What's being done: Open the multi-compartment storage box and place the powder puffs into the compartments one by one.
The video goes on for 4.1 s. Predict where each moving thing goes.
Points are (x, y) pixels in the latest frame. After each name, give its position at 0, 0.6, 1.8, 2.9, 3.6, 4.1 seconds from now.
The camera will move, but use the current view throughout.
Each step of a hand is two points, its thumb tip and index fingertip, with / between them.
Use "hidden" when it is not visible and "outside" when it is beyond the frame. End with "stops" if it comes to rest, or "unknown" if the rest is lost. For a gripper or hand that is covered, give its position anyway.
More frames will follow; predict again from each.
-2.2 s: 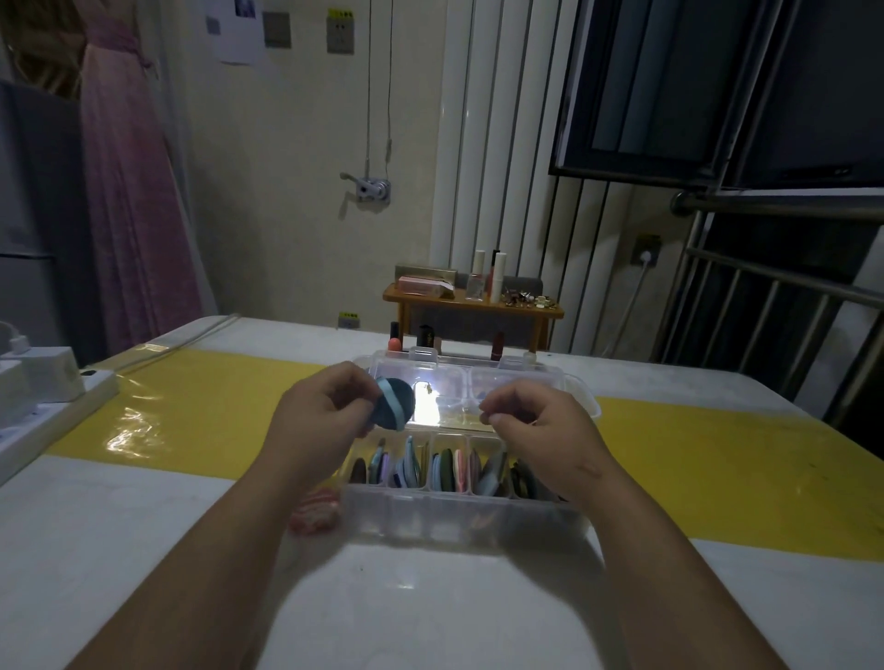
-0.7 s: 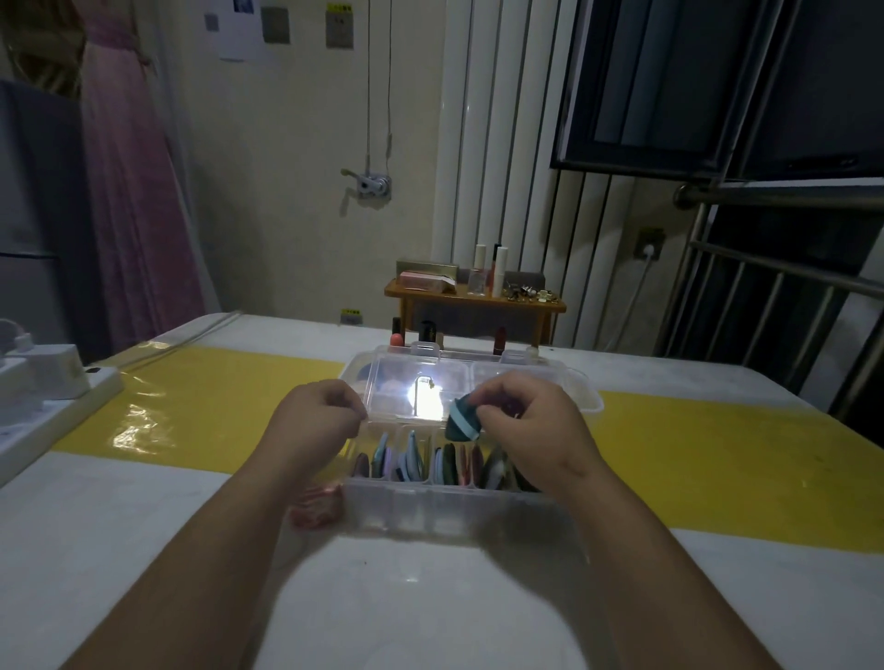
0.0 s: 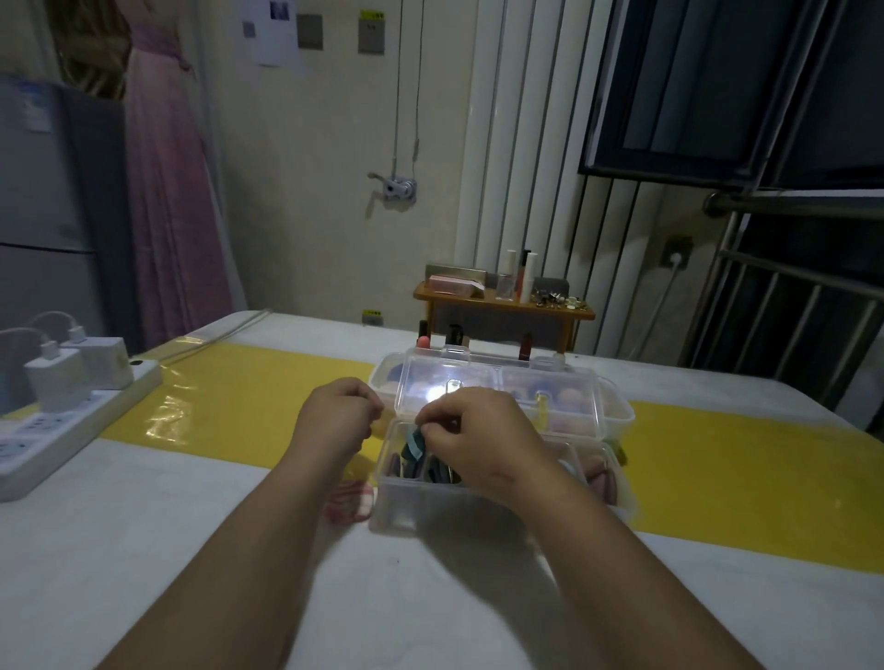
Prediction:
dark teal powder puff with light blue strap: (413, 448) (402, 463) (404, 456) stops
pink and white striped powder puff: (351, 501) (351, 501) (358, 493) (469, 399) (532, 401) (547, 422)
left hand: (367, 414)/(381, 412) (347, 410)/(363, 401) (354, 472)/(357, 462) (441, 410)/(453, 399) (468, 433)/(474, 431) (542, 490)/(532, 466)
right hand: (428, 417)/(409, 416) (406, 434)/(397, 432) (483, 411)/(463, 395) (523, 422)/(502, 402) (554, 400)/(541, 388) (562, 405)/(551, 409)

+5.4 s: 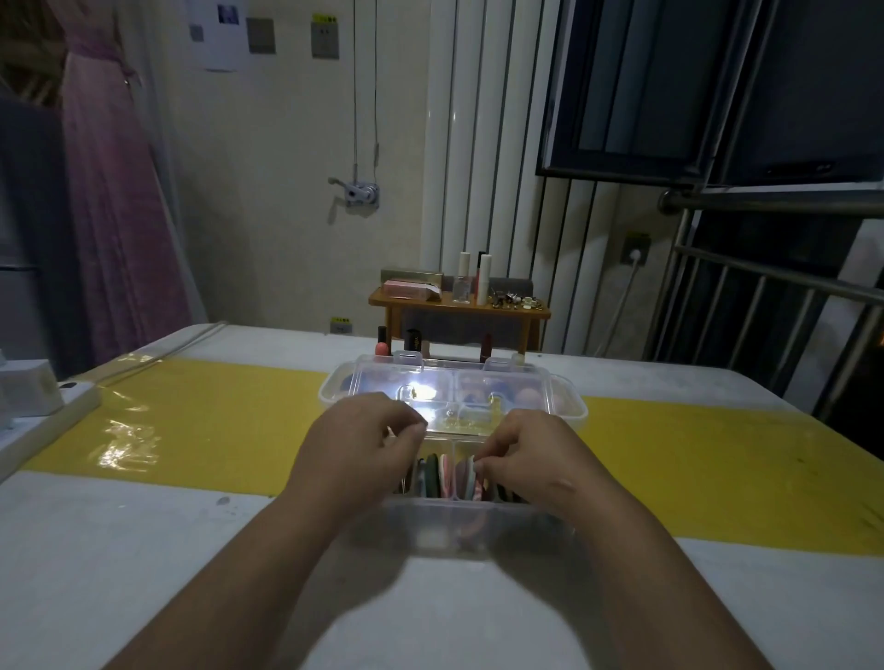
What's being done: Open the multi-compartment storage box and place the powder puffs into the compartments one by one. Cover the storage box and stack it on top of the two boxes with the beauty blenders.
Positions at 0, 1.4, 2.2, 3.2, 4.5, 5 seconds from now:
pink and white striped powder puff: (479, 479) (464, 469) hidden hidden hidden hidden
clear compartment storage box with yellow handle: (456, 495) (437, 479) (437, 477) (433, 475) (453, 366) (457, 365)
small clear tub of beauty blenders: (383, 387) (383, 387) (383, 387) (383, 387) (383, 387) (394, 420)
small clear tub of beauty blenders: (519, 397) (519, 397) (519, 397) (519, 397) (519, 397) (508, 417)
left hand: (422, 417)/(427, 424) (291, 353)/(351, 378) (342, 436)/(346, 424) (356, 505)/(352, 461) (378, 369)/(360, 361) (395, 403)/(350, 365)
right hand: (475, 455)/(468, 459) (581, 350)/(526, 371) (513, 444)/(507, 433) (506, 527)/(515, 404) (527, 416)/(537, 342) (528, 439)/(564, 369)

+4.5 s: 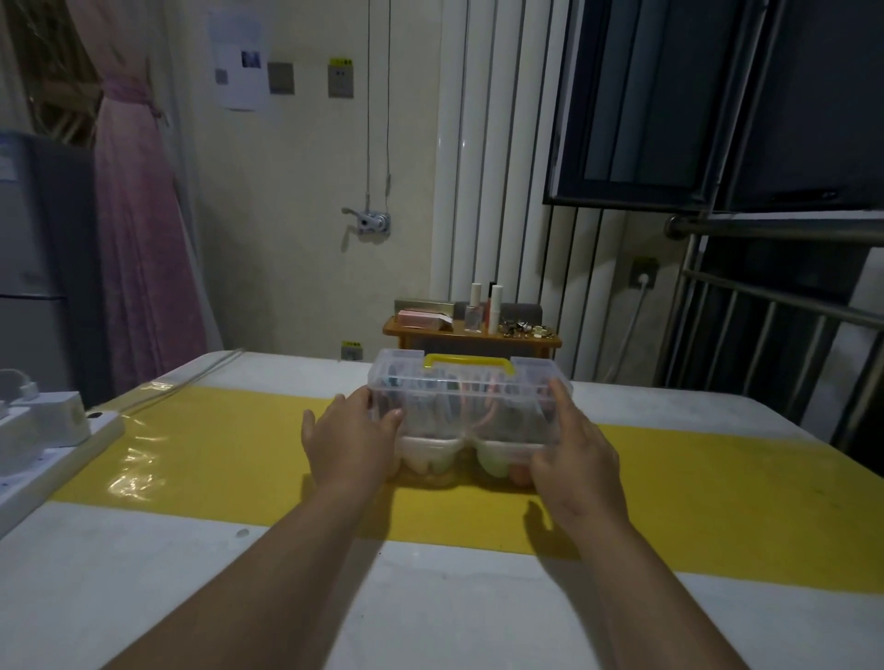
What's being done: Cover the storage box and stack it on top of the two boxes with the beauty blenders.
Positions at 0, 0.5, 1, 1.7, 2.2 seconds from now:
clear compartment storage box with yellow handle: (467, 397) (471, 396) (481, 395) (665, 410) (699, 413)
small clear tub of beauty blenders: (420, 457) (417, 448) (456, 454) (689, 458) (730, 457)
small clear tub of beauty blenders: (514, 460) (526, 455) (560, 462) (803, 474) (831, 475)
left hand: (394, 400)/(376, 392) (410, 434)/(366, 396) (426, 453)/(402, 413) (605, 463)/(575, 428) (647, 464)/(604, 424)
right hand: (541, 448)/(549, 374) (542, 470)/(577, 400) (533, 470)/(567, 431) (714, 496)/(739, 457) (782, 490)/(795, 447)

